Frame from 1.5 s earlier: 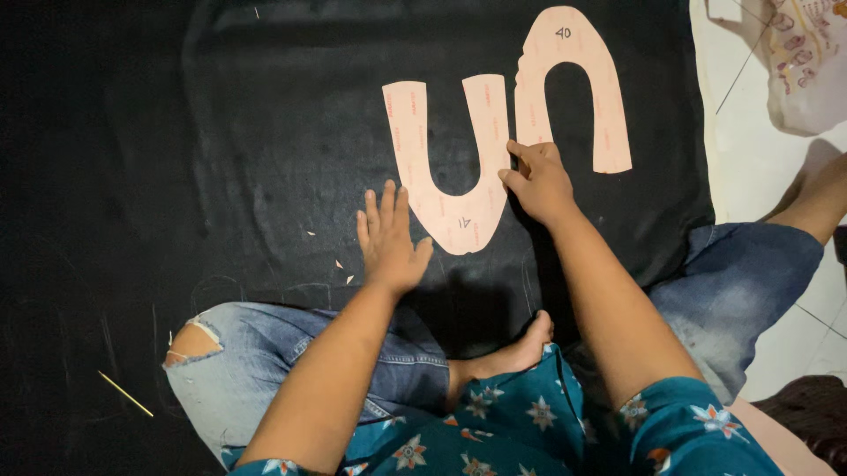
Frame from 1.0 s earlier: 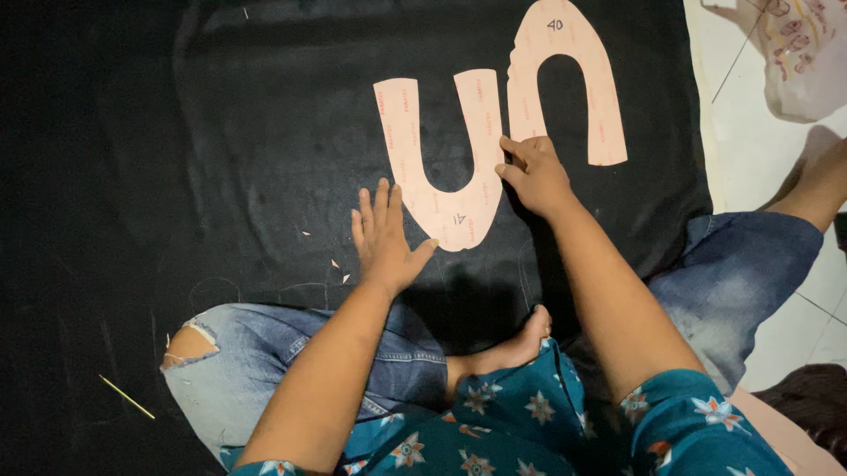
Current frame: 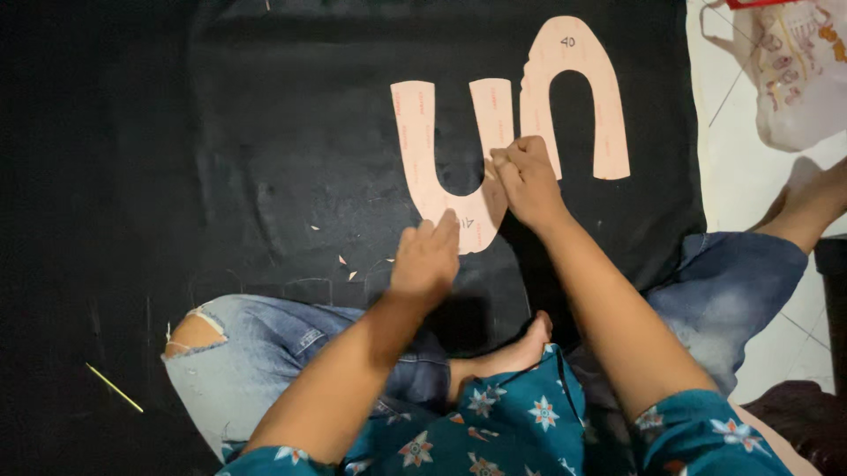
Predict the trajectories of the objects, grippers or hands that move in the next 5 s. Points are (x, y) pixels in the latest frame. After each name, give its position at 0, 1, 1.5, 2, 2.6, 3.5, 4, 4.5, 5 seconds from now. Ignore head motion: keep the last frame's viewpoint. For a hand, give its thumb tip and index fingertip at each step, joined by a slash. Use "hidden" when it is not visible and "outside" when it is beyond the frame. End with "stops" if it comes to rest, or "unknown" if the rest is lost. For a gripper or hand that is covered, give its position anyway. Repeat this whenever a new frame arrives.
thin gold marking pen: (494, 160) (465, 201) (453, 219) (461, 226) (469, 233) (416, 236) (384, 237) (377, 229) (378, 224)
left hand: (459, 249)/(458, 215) (407, 257)/(407, 231) (324, 185)/(332, 174) (338, 196)/(348, 191) (356, 203)/(363, 198) (419, 279)/(419, 250) (417, 285)/(419, 276) (420, 278)/(420, 273) (425, 261)/(424, 259)
right hand: (493, 153)/(490, 146) (390, 181)/(399, 186) (424, 231)/(456, 197) (431, 245)/(465, 204) (441, 250)/(471, 210) (405, 209)/(405, 209) (377, 229)/(380, 230) (379, 224)/(379, 223) (380, 221)/(379, 220)

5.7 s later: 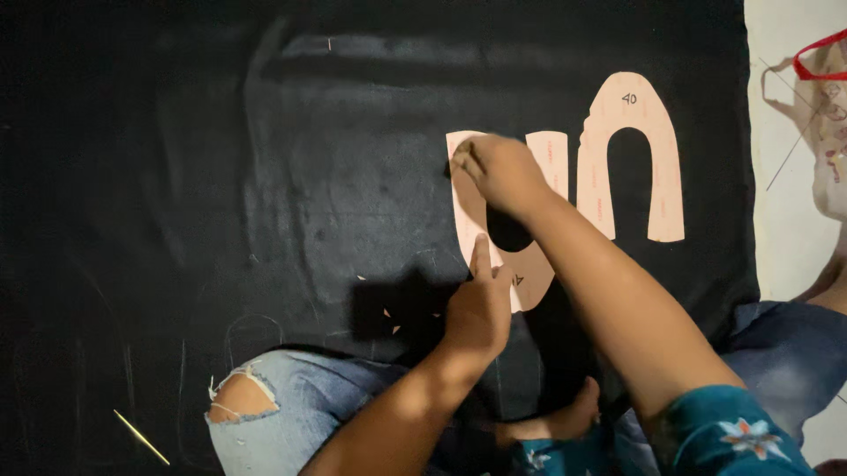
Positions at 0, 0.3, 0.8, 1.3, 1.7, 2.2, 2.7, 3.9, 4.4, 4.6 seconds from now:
thin gold marking pen: (455, 156) (451, 158) (452, 122) (455, 122) (465, 119) (493, 124) (500, 138) (501, 187) (497, 186) (506, 232)
left hand: (502, 286)/(504, 271) (496, 278)/(488, 248) (501, 258)/(480, 231) (499, 256)/(479, 237) (502, 272)/(483, 235) (501, 285)/(489, 243) (501, 284)/(489, 243) (508, 293)/(500, 252) stops
right hand: (452, 154)/(456, 155) (451, 144)/(454, 150) (449, 113)/(454, 112) (455, 115)/(459, 113) (464, 114)/(465, 113) (497, 118)/(498, 116) (500, 130)/(502, 129) (511, 196)/(506, 189) (506, 181)/(504, 180) (520, 231)/(515, 226)

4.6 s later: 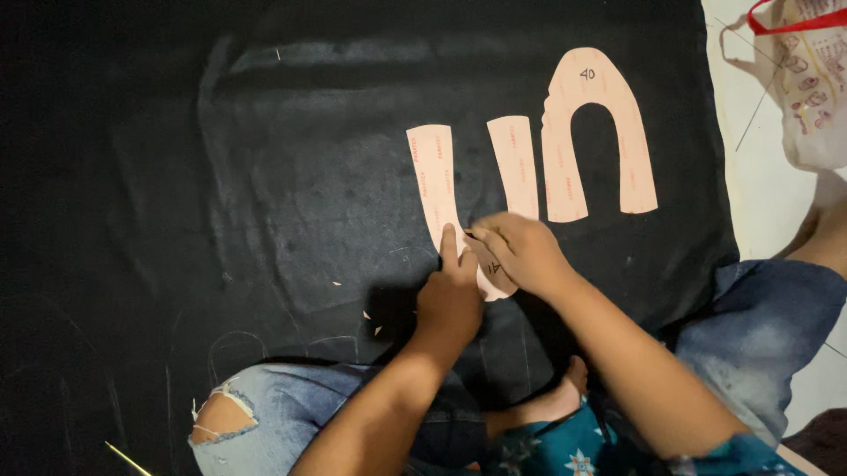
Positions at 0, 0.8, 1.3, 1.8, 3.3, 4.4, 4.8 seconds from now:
thin gold marking pen: (471, 234) (479, 234) (516, 220) (515, 219) (509, 186) (495, 134) (492, 127)
left hand: (478, 290)/(471, 258) (484, 291)/(472, 249) (484, 292)/(470, 248) (485, 291)/(469, 247) (482, 287)/(465, 247) (472, 280)/(462, 243) (469, 277)/(459, 241)
right hand: (484, 232)/(481, 227) (489, 232)/(485, 229) (523, 217)/(522, 217) (524, 213)/(524, 211) (518, 185)/(520, 183) (502, 130)/(503, 129) (498, 118)/(500, 118)

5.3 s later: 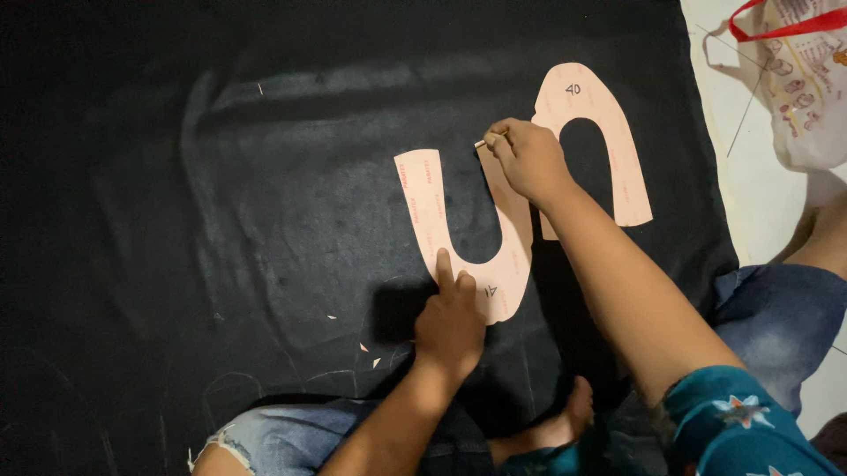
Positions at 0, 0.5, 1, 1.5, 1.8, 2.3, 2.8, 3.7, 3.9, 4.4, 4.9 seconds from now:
thin gold marking pen: (483, 141) (480, 142) (482, 136) (486, 136) (490, 132) (501, 130) (520, 129) (521, 131) (522, 140) (530, 163) (529, 154)
left hand: (477, 316)/(464, 275) (475, 301)/(461, 272) (474, 304)/(462, 271) (474, 298)/(461, 270) (478, 308)/(461, 270) stops
right hand: (490, 136)/(490, 135) (486, 131)/(489, 130) (490, 132)/(488, 131) (497, 130)/(496, 129) (495, 124)/(497, 126) (513, 124)/(514, 123) (522, 118)/(525, 120) (527, 121)/(530, 123) (526, 129)/(532, 131) (534, 149)/(537, 150) (537, 145)/(539, 145)

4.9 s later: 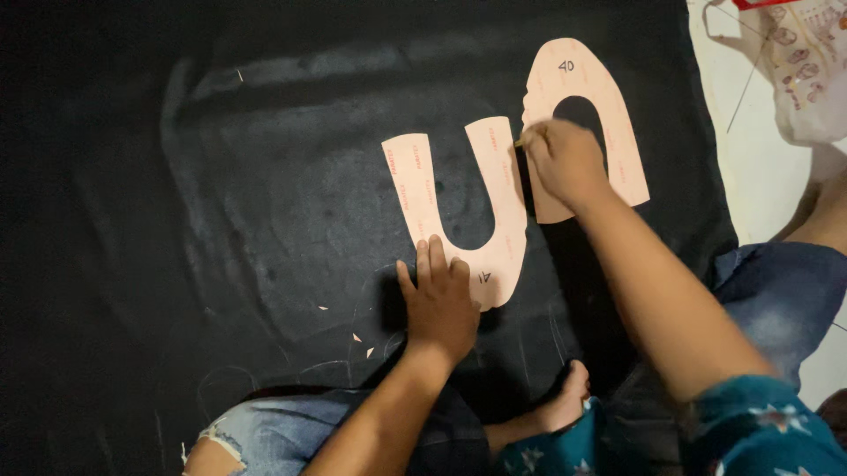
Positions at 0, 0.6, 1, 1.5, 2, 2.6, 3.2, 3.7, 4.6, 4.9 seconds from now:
thin gold marking pen: (520, 143) (536, 197) (539, 210) (545, 257) (534, 297) (539, 292) (520, 320) (514, 326) (516, 332) (503, 332)
left hand: (478, 302)/(456, 258) (480, 303)/(461, 261) (482, 309)/(465, 266) (483, 318)/(464, 271) (482, 322)/(462, 273) (481, 322)/(461, 274) (480, 321)/(462, 275) (470, 312)/(460, 274) (461, 313)/(460, 282) (459, 313)/(458, 282)
right hand: (527, 133)/(529, 133) (545, 195)/(544, 193) (550, 207)/(547, 207) (553, 260)/(549, 253) (547, 293)/(540, 291) (550, 295)/(544, 290) (533, 319)/(526, 314) (527, 326)/(523, 321) (529, 331)/(522, 324) (515, 333)/(510, 327)

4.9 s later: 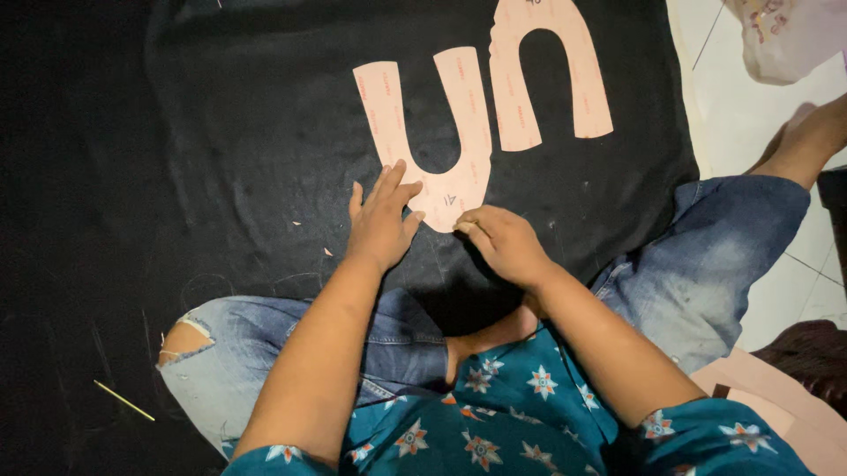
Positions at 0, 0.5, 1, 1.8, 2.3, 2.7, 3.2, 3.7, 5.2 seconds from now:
thin gold marking pen: (457, 229) (445, 229) (427, 221) (426, 222) (477, 224) (455, 232) (415, 214) (440, 200) (445, 203)
left hand: (420, 218)/(420, 190) (419, 216)/(420, 190) (415, 213)/(419, 189) (413, 212)/(420, 190) (426, 220)/(421, 192) (416, 212)/(422, 191) (399, 210)/(420, 190) (446, 236)/(435, 219) (445, 238)/(434, 203)
right hand: (466, 228)/(463, 225) (451, 232)/(447, 228) (433, 226)/(430, 221) (432, 225)/(431, 221) (481, 225)/(480, 223) (460, 234)/(459, 230) (421, 217)/(418, 213) (440, 191)/(437, 188) (456, 192)/(454, 194)

